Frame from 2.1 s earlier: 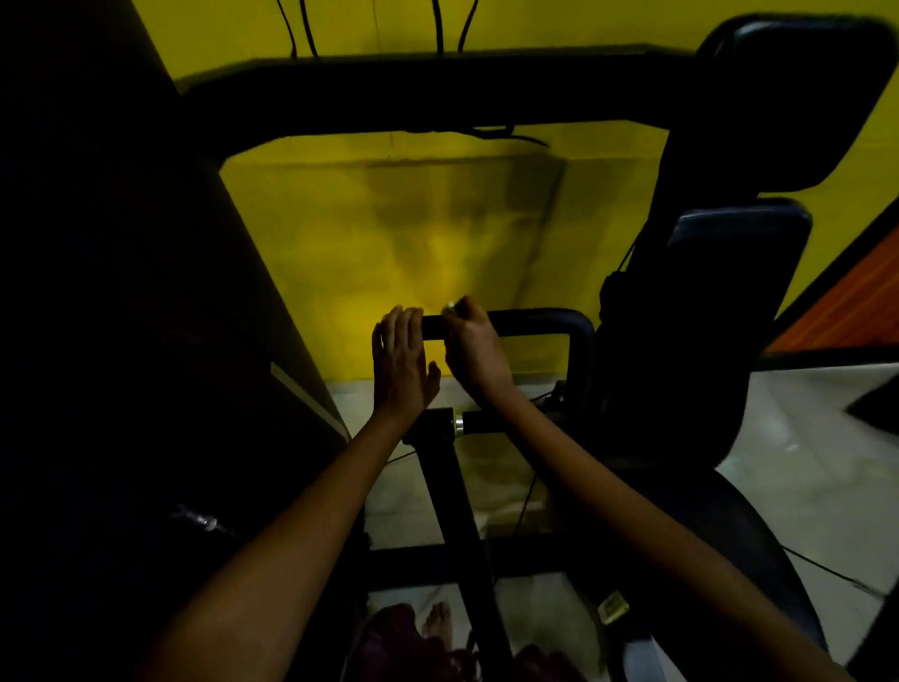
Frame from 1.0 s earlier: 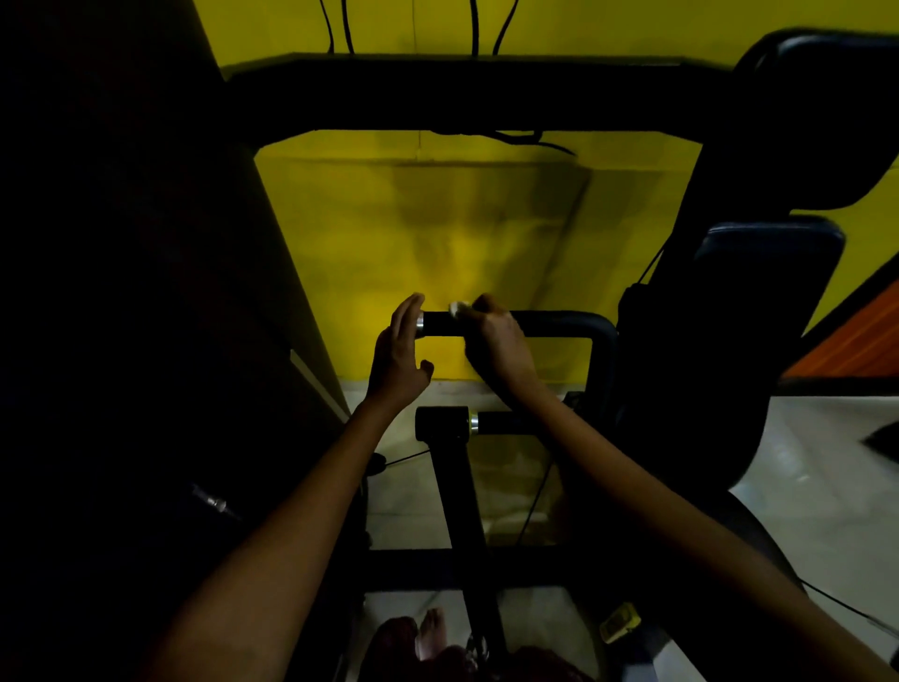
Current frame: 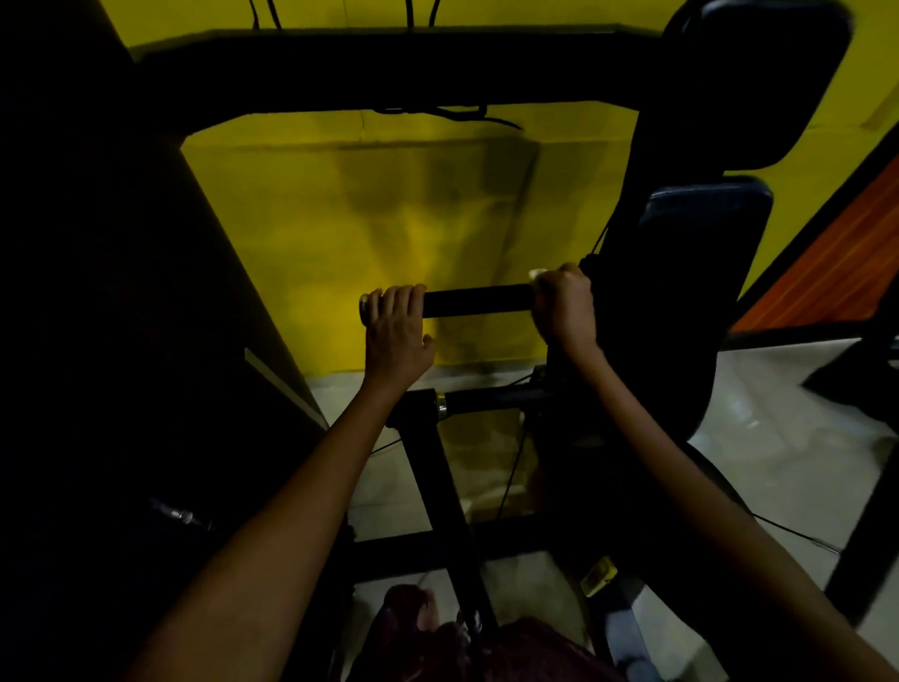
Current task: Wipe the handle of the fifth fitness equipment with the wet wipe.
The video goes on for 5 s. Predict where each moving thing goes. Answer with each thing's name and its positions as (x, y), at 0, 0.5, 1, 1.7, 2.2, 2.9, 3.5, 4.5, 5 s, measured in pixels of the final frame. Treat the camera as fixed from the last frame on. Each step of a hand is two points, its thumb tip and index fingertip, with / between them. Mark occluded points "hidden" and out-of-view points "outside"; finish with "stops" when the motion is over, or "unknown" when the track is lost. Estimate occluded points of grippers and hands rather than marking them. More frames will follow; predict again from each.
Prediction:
white wet wipe: (538, 276) (533, 274) (573, 291) (557, 296) (567, 296) (561, 345) (461, 385) (451, 385) (479, 426)
left hand: (423, 342)/(415, 298) (446, 311)/(419, 299) (446, 310)/(418, 297) (449, 317)/(418, 294) (446, 321)/(416, 291) (447, 332)/(417, 289) (442, 334)/(418, 286) (450, 321)/(417, 296) (454, 334)/(415, 294)
right hand: (551, 283)/(545, 293) (534, 279)/(530, 296) (572, 291)/(577, 316) (567, 316)/(558, 303) (570, 323)/(560, 308) (562, 368)/(557, 355) (470, 403)/(465, 399) (449, 400)/(450, 397) (476, 437)/(469, 432)

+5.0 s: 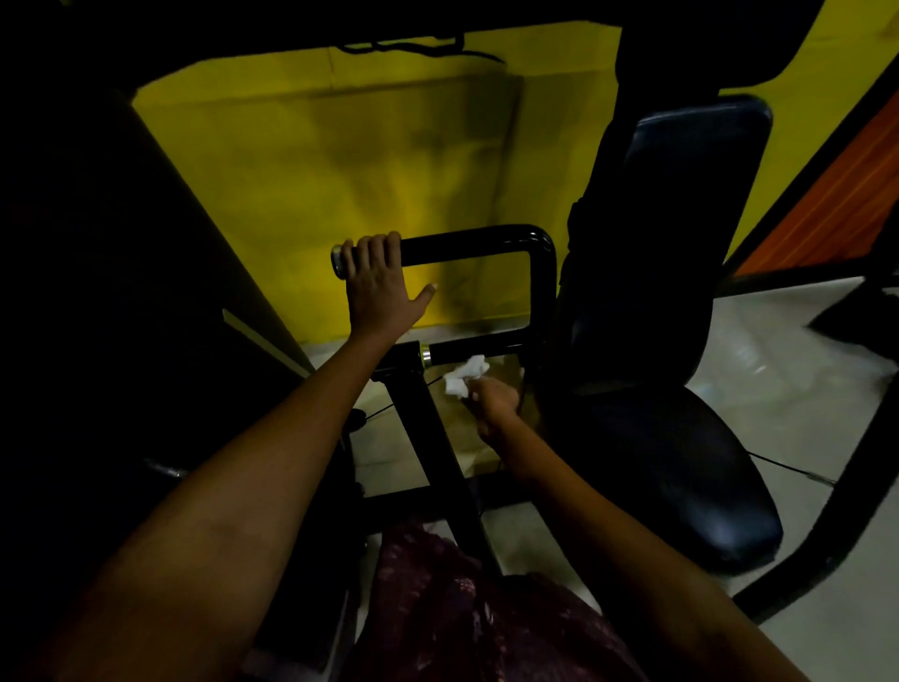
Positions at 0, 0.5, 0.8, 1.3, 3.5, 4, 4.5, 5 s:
white wet wipe: (465, 375) (458, 374) (494, 368) (496, 364) (558, 290) (560, 243) (535, 230) (508, 222)
left hand: (433, 283)/(390, 244) (438, 287)/(387, 236) (438, 288)/(387, 238) (436, 282)/(388, 245) (478, 266)/(445, 232) stops
right hand: (463, 386)/(455, 382) (443, 386)/(446, 376) (464, 383)/(478, 374) (485, 369)/(485, 366) (555, 286)/(545, 286) (556, 244)/(547, 242) (531, 221)/(529, 222) (514, 219)/(513, 225)

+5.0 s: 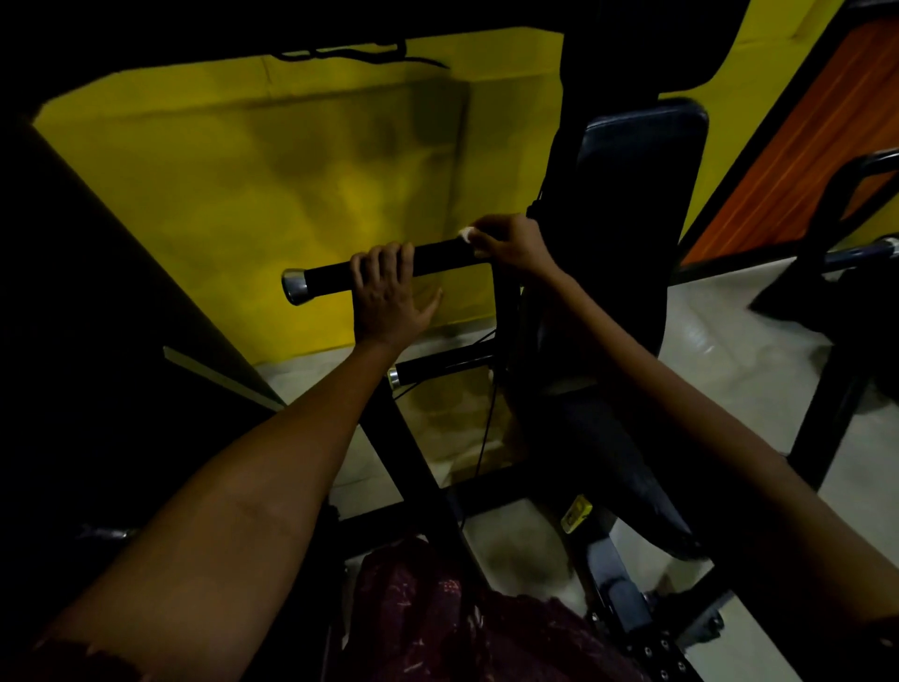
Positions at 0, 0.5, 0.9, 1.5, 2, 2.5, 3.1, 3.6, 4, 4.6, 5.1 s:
white wet wipe: (466, 233) (489, 242) (484, 231) (498, 268) (512, 315) (516, 261) (482, 233) (523, 314) (522, 287) (489, 375) (513, 340)
right hand: (473, 231)/(472, 236) (495, 235)/(494, 232) (492, 257)/(490, 239) (494, 289)/(488, 266) (510, 339)/(509, 329) (513, 249)/(521, 257) (492, 244)/(495, 225) (532, 321)/(523, 312) (524, 292)/(518, 285) (488, 379)/(485, 375) (511, 344)/(510, 340)

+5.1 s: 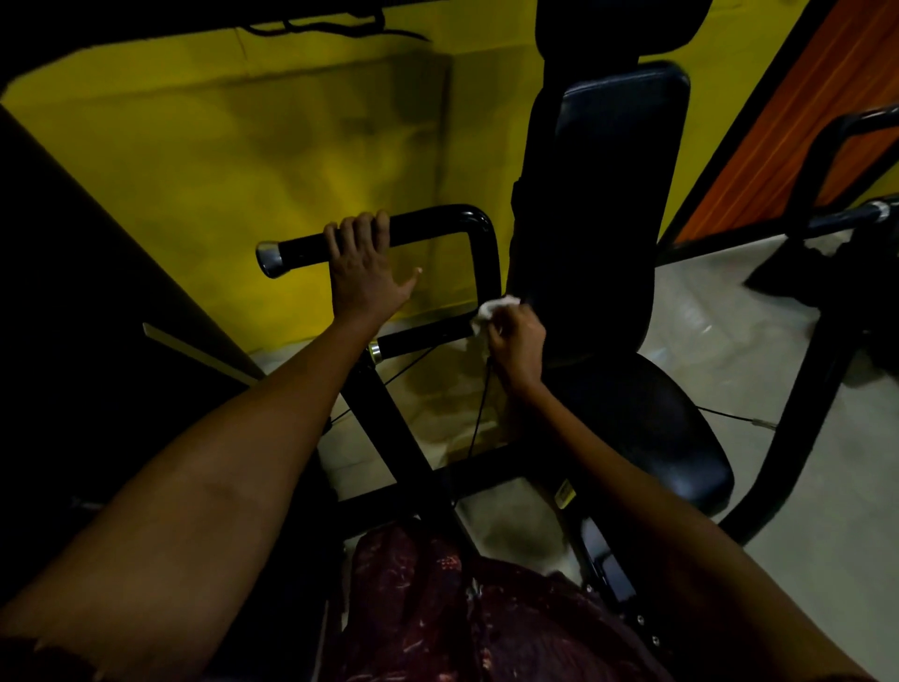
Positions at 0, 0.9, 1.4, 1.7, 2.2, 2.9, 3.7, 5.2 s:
white wet wipe: (493, 309) (478, 342) (430, 358) (397, 369) (425, 361) (506, 270) (426, 195) (367, 206)
left hand: (418, 267)/(375, 219) (418, 265)/(374, 219) (419, 267)/(375, 219) (419, 268)/(377, 217) (417, 270)/(374, 218) (418, 271)/(376, 220) (336, 286)/(300, 232) (393, 378)/(360, 324)
right hand: (491, 314)/(490, 310) (483, 346)/(480, 339) (422, 368)/(419, 361) (403, 372)/(395, 365) (429, 362)/(424, 356) (510, 272)/(497, 268) (435, 196)/(434, 187) (388, 216)/(392, 218)

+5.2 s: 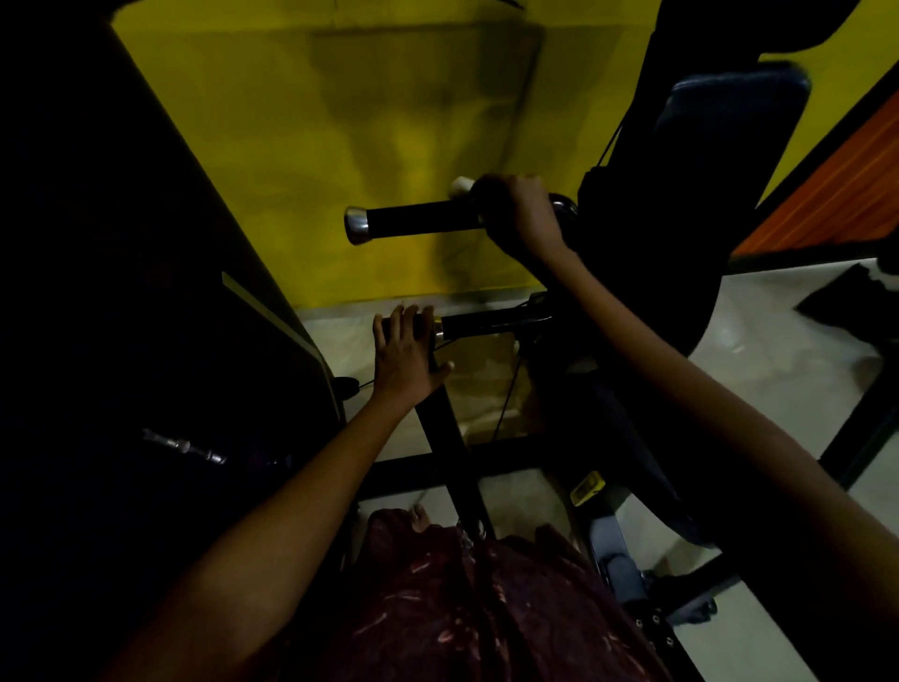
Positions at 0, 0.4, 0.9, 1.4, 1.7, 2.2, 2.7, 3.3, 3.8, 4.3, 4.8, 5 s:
white wet wipe: (462, 186) (507, 264) (517, 238) (534, 239) (457, 245) (451, 249) (434, 247) (395, 243) (474, 236) (555, 241) (502, 184) (467, 187)
left hand: (451, 360)/(426, 302) (449, 366)/(425, 305) (454, 368)/(425, 307) (458, 365)/(426, 304) (451, 366)/(423, 305) (440, 382)/(419, 320) (440, 387)/(418, 323) (439, 386)/(417, 321) (440, 384)/(419, 320) (440, 389)/(419, 320) (442, 386)/(418, 318) (443, 376)/(420, 317)
right hand: (483, 199)/(483, 201) (519, 267)/(515, 256) (524, 246)/(522, 237) (518, 244)/(511, 237) (467, 255)/(452, 241) (460, 256)/(443, 247) (447, 238)/(436, 237) (393, 253)/(389, 248) (484, 239)/(479, 223) (548, 245)/(555, 230) (497, 213)/(476, 200) (495, 209)/(472, 199)

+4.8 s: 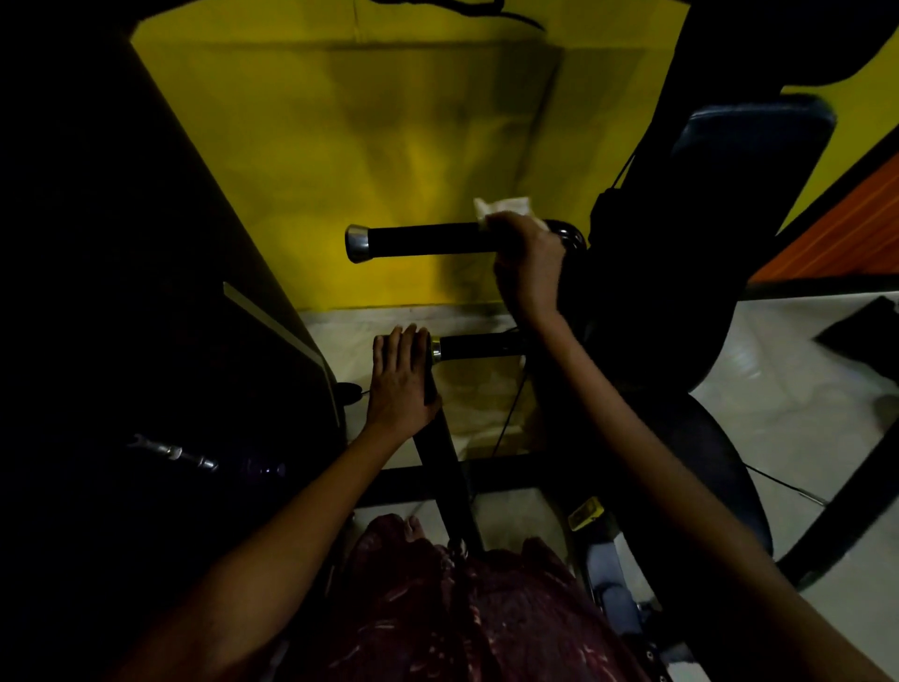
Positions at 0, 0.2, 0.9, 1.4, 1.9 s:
white wet wipe: (506, 210) (470, 211) (497, 238) (514, 255) (450, 324)
left hand: (438, 407)/(418, 337) (438, 396)/(419, 336) (421, 286)/(391, 222) (450, 297)/(429, 215) (444, 297)/(427, 218)
right hand: (499, 239)/(479, 224) (497, 235)/(475, 223) (467, 232)/(441, 214) (532, 309)/(513, 287) (469, 357)/(439, 342)

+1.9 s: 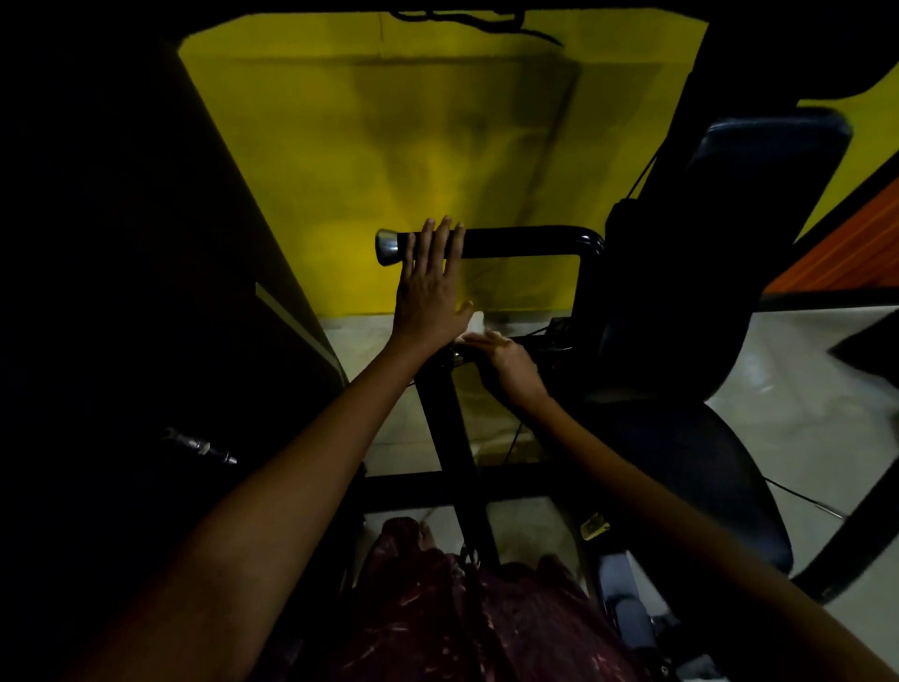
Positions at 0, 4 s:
white wet wipe: (472, 326) (391, 236)
left hand: (468, 300)/(454, 222) (462, 390)/(442, 322)
right hand: (490, 358)/(462, 343) (439, 244)/(403, 224)

